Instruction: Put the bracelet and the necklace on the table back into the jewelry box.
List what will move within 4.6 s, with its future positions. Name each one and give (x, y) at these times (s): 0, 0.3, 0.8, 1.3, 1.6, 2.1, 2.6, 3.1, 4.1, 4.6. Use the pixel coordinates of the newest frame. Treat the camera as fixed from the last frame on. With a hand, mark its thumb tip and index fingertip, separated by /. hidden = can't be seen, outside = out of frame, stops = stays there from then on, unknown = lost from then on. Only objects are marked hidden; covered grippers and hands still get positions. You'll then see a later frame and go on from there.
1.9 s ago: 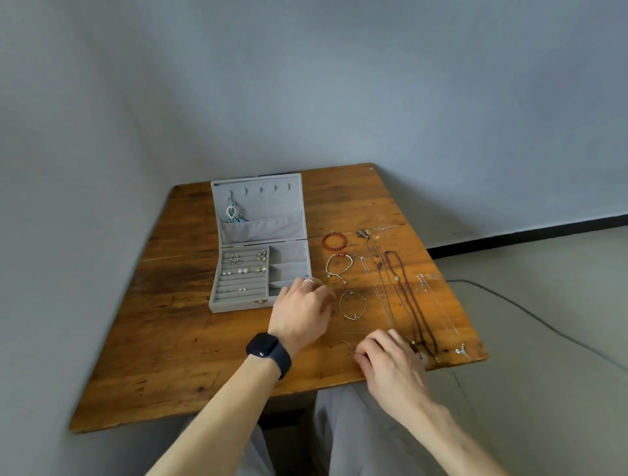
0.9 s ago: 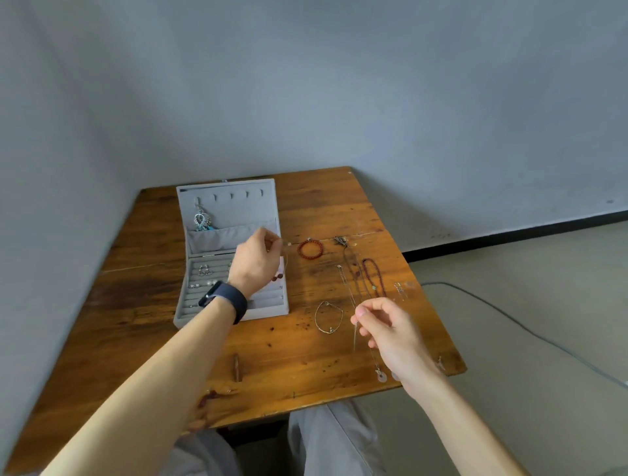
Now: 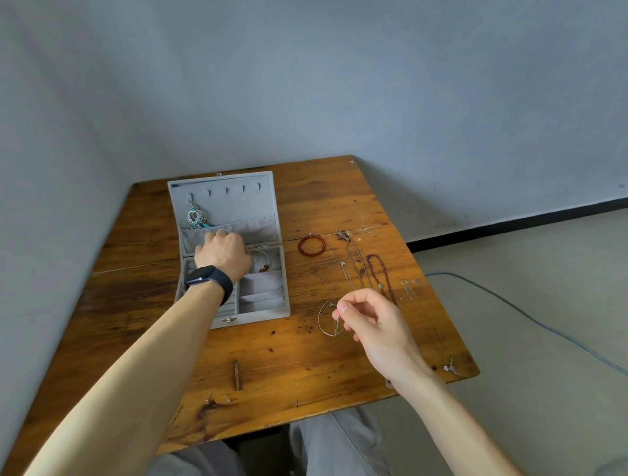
thin chain bracelet: (339, 323) (334, 316) (281, 295) (238, 288) (266, 283) (263, 288) stops
red bead bracelet: (312, 245) (312, 245) (312, 245) (312, 245) (312, 245) (312, 245) (307, 245) (279, 239) (260, 265) (255, 265)
left hand: (244, 253)/(239, 249) (239, 249)/(235, 248) (186, 297)/(176, 276) (174, 312)/(163, 295) (175, 313)/(165, 297) (180, 310)/(166, 287) (184, 309)/(172, 285) stops
right hand: (341, 303)/(338, 304) (332, 294)/(330, 293) (278, 277)/(276, 272) (228, 269)/(228, 265) (264, 269)/(265, 268) (273, 291)/(273, 290) (306, 254)/(307, 245) (289, 227)/(284, 227) (271, 254)/(271, 252) (272, 275)/(257, 263)

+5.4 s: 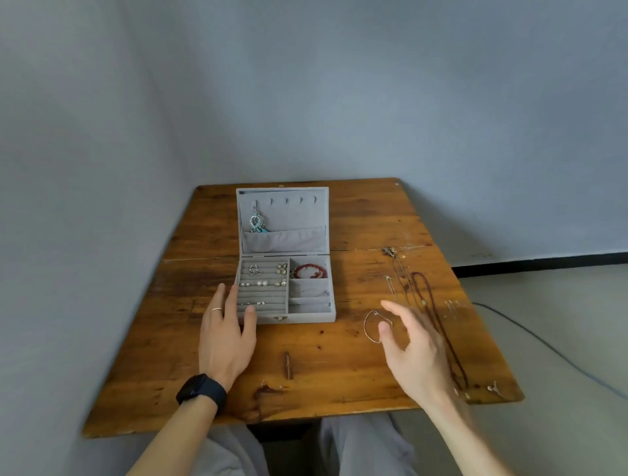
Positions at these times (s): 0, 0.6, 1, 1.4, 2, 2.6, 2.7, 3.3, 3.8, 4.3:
silver chain pendant necklace: (391, 288) (391, 288) (409, 343) (437, 350) (395, 326) (340, 314) (332, 301) (316, 329) (316, 332) (300, 303)
left hand: (250, 306)/(235, 285) (389, 392)/(376, 349) (402, 395)/(396, 353) (447, 365)/(445, 359) (397, 339)/(394, 345) (292, 339)/(289, 372) (255, 338)/(259, 360) (276, 395)/(279, 387) (264, 383)/(265, 376) (229, 307)/(229, 305)
right hand: (381, 326)/(381, 304) (434, 422)/(435, 394) (436, 409)/(429, 399) (458, 359)/(448, 353) (414, 318)/(405, 314) (394, 270)/(383, 266) (399, 266)/(390, 260) (365, 298)/(355, 292) (372, 312)/(364, 307) (371, 304)/(364, 298)

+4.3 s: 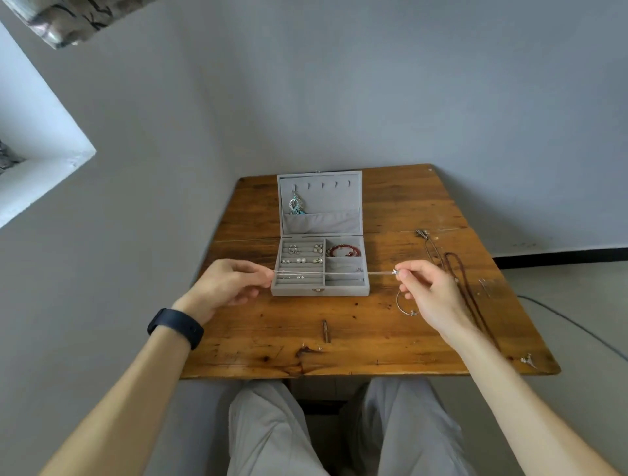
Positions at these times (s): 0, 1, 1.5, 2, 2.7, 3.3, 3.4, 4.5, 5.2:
silver chain pendant necklace: (336, 273) (307, 173) (313, 188) (310, 187) (309, 195) stops
brown cord necklace with disc pendant: (434, 250) (434, 250) (434, 250) (434, 250) (434, 250) (434, 250) (434, 250) (445, 291) (453, 317)
left hand: (275, 271)/(275, 271) (293, 130)/(296, 132) (312, 170)/(314, 171) (305, 185)/(301, 187) (304, 193)/(299, 190) (321, 221)/(324, 196) (339, 251)/(343, 224) (413, 346)/(415, 330) (482, 315)/(483, 319)
right hand: (402, 274)/(396, 267) (321, 204)/(320, 203) (313, 177)/(311, 174) (318, 185)/(319, 185) (315, 197)/(317, 197) (360, 245)/(356, 231) (378, 279)/(374, 263) (473, 356)/(477, 353) (499, 392)/(507, 383)

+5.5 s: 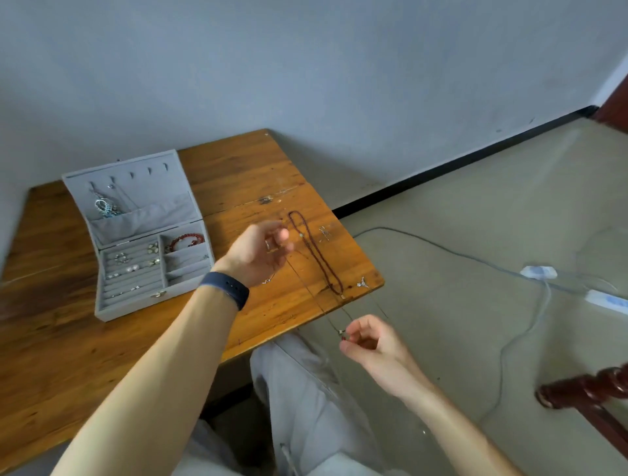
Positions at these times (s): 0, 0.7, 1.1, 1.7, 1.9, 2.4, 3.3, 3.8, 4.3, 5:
brown cord necklace with disc pendant: (310, 283) (202, 243) (125, 177) (127, 176) (147, 171) (152, 187) (141, 194) (133, 193) (146, 190) (142, 193)
left hand: (285, 228)/(288, 230) (98, 179)/(106, 195) outside (1, 79)/(11, 87) (56, 92)/(61, 99) (104, 139)/(100, 144) (83, 147)/(84, 153) (90, 147)/(91, 151) (124, 198)/(131, 188) (143, 203)/(141, 204)
right hand: (340, 344)/(346, 335) (274, 294)/(271, 291) (186, 196)/(185, 192) (152, 200)/(156, 209) (154, 200)/(150, 193) (126, 165)/(126, 168) (145, 187)/(144, 190) (127, 179)/(127, 179) (156, 196)/(153, 192) (172, 204)/(164, 188)

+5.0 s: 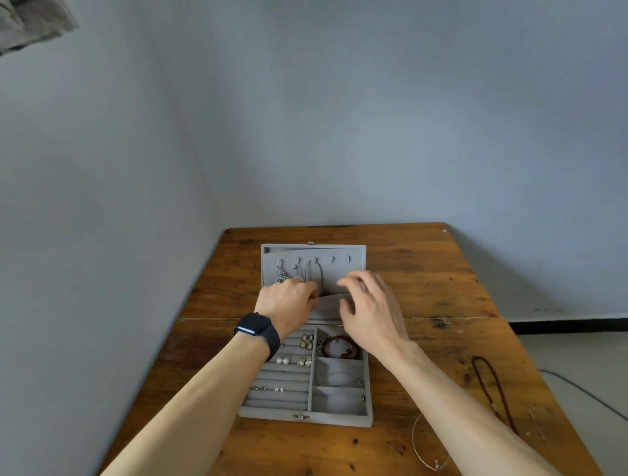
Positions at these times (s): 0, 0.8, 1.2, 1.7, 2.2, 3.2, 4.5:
dark red cord necklace: (494, 392) (494, 392) (494, 392) (494, 392) (522, 474) outside (333, 259)
left hand: (316, 292)/(312, 291) (337, 340)/(343, 320) outside/(433, 469) outside outside outside (300, 184)/(303, 196)
right hand: (344, 304)/(342, 284) (383, 395)/(375, 365) outside outside outside outside (367, 335)/(365, 328)

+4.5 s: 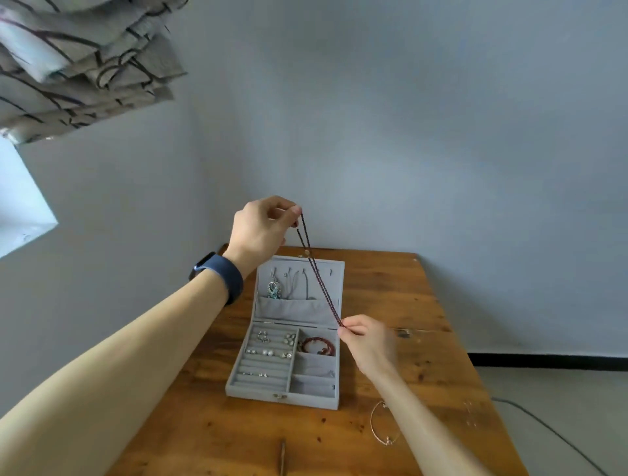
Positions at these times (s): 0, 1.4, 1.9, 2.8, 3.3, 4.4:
dark red cord necklace: (317, 270) (317, 279) (322, 276) (319, 276) (317, 284) (320, 288)
left hand: (296, 204)/(297, 213) (328, 239)/(326, 243) (322, 235)/(323, 238) (307, 239)/(308, 242) (305, 261)/(307, 265) (315, 299)/(308, 300)
right hand: (339, 329)/(337, 323) (331, 279)/(332, 271) (339, 255)/(338, 253) (332, 248)/(332, 246) (327, 273)/(325, 270) (328, 305)/(331, 291)

